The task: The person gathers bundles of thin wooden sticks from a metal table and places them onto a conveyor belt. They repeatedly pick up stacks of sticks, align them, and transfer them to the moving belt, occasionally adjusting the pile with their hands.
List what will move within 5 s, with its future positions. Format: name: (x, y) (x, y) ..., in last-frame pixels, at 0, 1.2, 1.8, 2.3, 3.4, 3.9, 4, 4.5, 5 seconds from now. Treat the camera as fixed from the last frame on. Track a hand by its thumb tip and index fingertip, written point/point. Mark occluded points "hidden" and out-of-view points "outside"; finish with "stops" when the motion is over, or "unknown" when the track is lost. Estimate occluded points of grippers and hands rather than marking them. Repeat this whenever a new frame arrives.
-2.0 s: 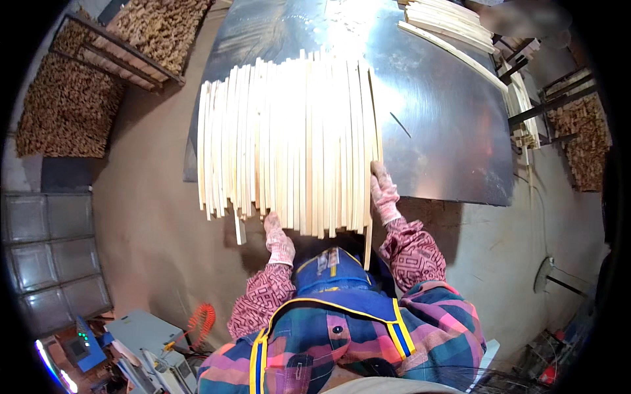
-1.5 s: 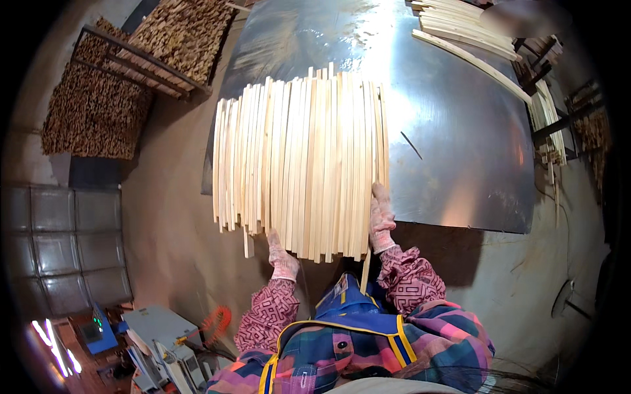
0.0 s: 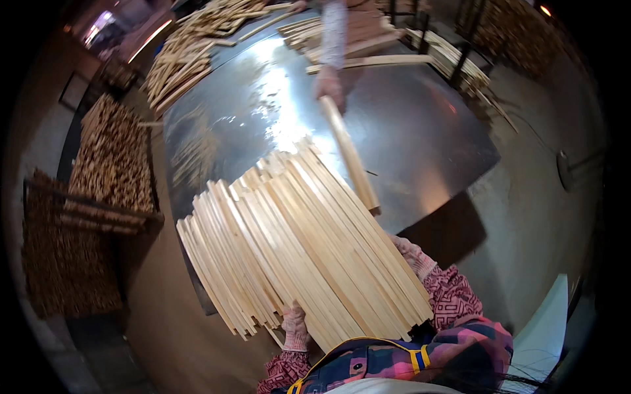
wide bundle of pale wooden sticks: (330, 251) (445, 338) (408, 346) (415, 369) (410, 368) (417, 360) (403, 353) (400, 349) (413, 358)
left hand: (288, 302)/(295, 298) (479, 295)/(469, 297) (458, 338)/(459, 343) (468, 364)/(461, 370) (454, 376)/(442, 386) (468, 349)/(453, 377) (455, 340)/(434, 369) (443, 381)/(446, 387) outside
right hand: (376, 228)/(371, 217) (418, 367)/(414, 368) (378, 349)/(380, 346) (397, 363)/(386, 357) (414, 363)/(393, 362) (428, 336)/(408, 352) (398, 322)/(381, 336) (381, 297)/(343, 306) (412, 321)/(380, 311)

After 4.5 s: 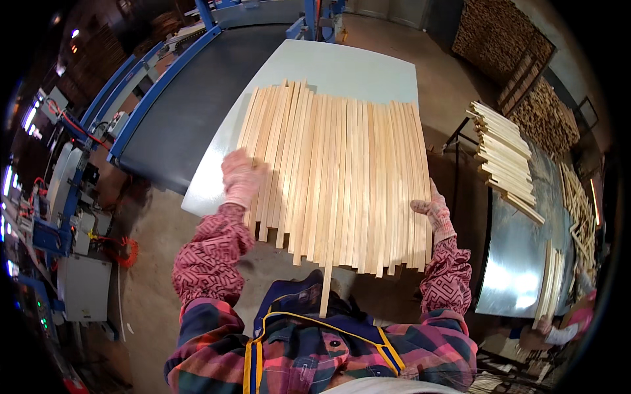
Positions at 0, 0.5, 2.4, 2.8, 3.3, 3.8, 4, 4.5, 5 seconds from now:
wide bundle of pale wooden sticks: (335, 177) (308, 176) (308, 110) stops
small bunch of wooden sticks: hidden hidden (511, 208) (507, 222) (506, 245) (499, 247) (502, 248) (476, 247) (415, 199)
left hand: (266, 165)/(249, 160) (232, 153)/(213, 155) (478, 206)/(474, 209) (488, 193)/(481, 196) (498, 191)/(502, 192) (480, 249)/(477, 242) (481, 255)/(476, 249) (462, 290)/(464, 272) (252, 347)/(239, 334)
right hand: (415, 205)/(427, 179) (375, 205)/(400, 196) (500, 198)/(506, 217) (501, 219)/(504, 233) (495, 241)/(501, 254) (494, 243)/(495, 256) (501, 247)/(498, 248) (476, 252)/(471, 253) (413, 202)/(414, 200)

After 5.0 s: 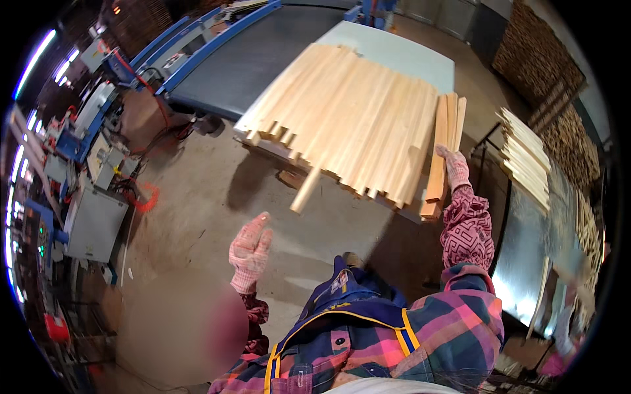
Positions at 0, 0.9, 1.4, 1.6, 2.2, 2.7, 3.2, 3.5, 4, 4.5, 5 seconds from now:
wide bundle of pale wooden sticks: (345, 123) (355, 122) (352, 109) (300, 91) (258, 83) (263, 81) (256, 61) stops
small bunch of wooden sticks: (444, 153) (432, 125) hidden hidden hidden hidden hidden hidden hidden hidden hidden
left hand: (275, 233)/(267, 214) (280, 136)/(279, 103) (266, 113)/(267, 89) (221, 96)/(222, 80) (194, 92)/(189, 84) (197, 81)/(194, 75) (324, 114)/(343, 103) (430, 187)/(440, 168) (487, 176)/(487, 155) (483, 171)/(484, 148) (477, 159)/(482, 139)
right hand: (442, 153)/(442, 156) (464, 168)/(460, 168) (447, 152)/(449, 153) (388, 121)/(384, 111) (303, 80)/(330, 91) (291, 97)/(308, 100) (302, 217)/(314, 217) (360, 295)/(369, 295) (450, 279)/(452, 279) (514, 228)/(513, 229) (522, 186)/(522, 201)

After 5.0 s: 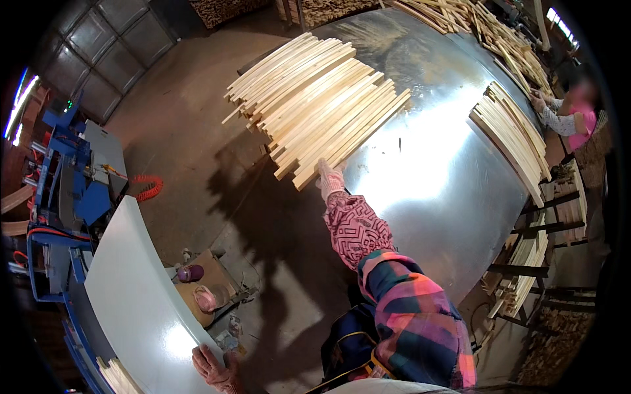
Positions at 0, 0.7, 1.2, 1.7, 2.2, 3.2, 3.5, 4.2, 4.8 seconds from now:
long wooden slat: (357, 140) (397, 183) (179, 393) outside outside outside stops
left hand: (229, 353)/(203, 347) (274, 377)/(252, 363) outside outside outside outside outside outside outside
right hand: (322, 162)/(347, 162) (376, 216)/(369, 217) outside outside outside outside outside (132, 386)/(134, 384) outside

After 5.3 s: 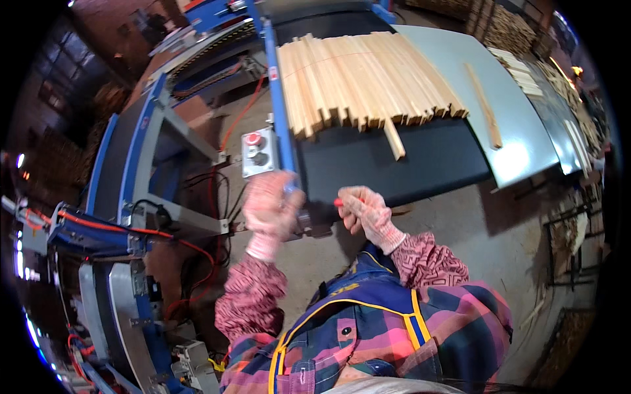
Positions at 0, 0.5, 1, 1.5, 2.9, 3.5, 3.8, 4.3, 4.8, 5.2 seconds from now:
long wooden slat: (484, 104) (484, 104) (484, 104) (483, 109) (549, 116) (529, 103) hidden hidden hidden hidden
red marking crayon: (338, 202) (271, 203) hidden hidden hidden hidden hidden hidden hidden hidden
small bunch of wooden sticks: hidden hidden hidden hidden hidden hidden hidden (518, 70) (542, 108) hidden
bundle of pale wooden sticks: hidden hidden hidden (526, 86) (526, 86) (526, 86) (526, 86) (526, 86) (526, 86) (528, 106)
left hand: (296, 192)/(292, 178) (264, 212)/(259, 203) (256, 192)/(232, 190) (494, 155)/(485, 140) (554, 132)/(549, 121) (515, 76)/(509, 65) (515, 71)/(510, 59) (519, 68)/(514, 66) (544, 111)/(535, 100) (516, 84)/(509, 76)
right hand: (346, 196)/(342, 197) (319, 227)/(315, 220) (422, 234)/(417, 231) (511, 245)/(509, 241) (556, 133)/(553, 133) (529, 100)/(531, 107) (529, 99)/(531, 106) (532, 93)/(533, 101) (541, 107)/(543, 113) (538, 115)/(538, 121)

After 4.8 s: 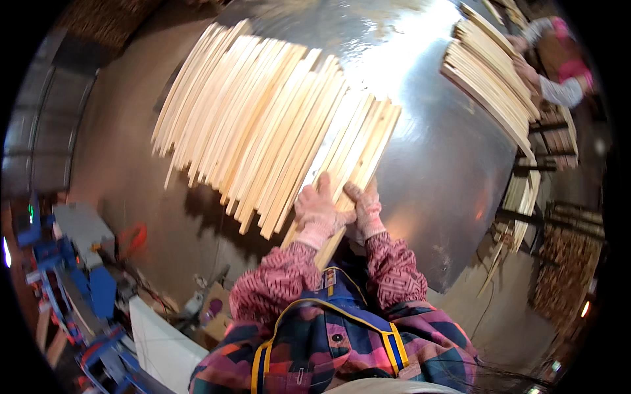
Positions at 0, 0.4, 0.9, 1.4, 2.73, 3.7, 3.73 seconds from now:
bundle of pale wooden sticks: (301, 158) (318, 164) (333, 162) (338, 162) (238, 119) (238, 125) (240, 127)
left hand: (359, 215)/(323, 176) (246, 199)/(221, 198) (284, 229)/(281, 222) (285, 147)/(264, 135) (205, 104)/(203, 97) (189, 147)/(190, 159) (191, 151)/(193, 161)
right hand: (348, 186)/(366, 173) (357, 166)/(368, 158) (380, 165)/(393, 156) (376, 168)/(391, 152) (281, 141)/(303, 127) (277, 157)/(281, 151) (281, 157)/(284, 151)

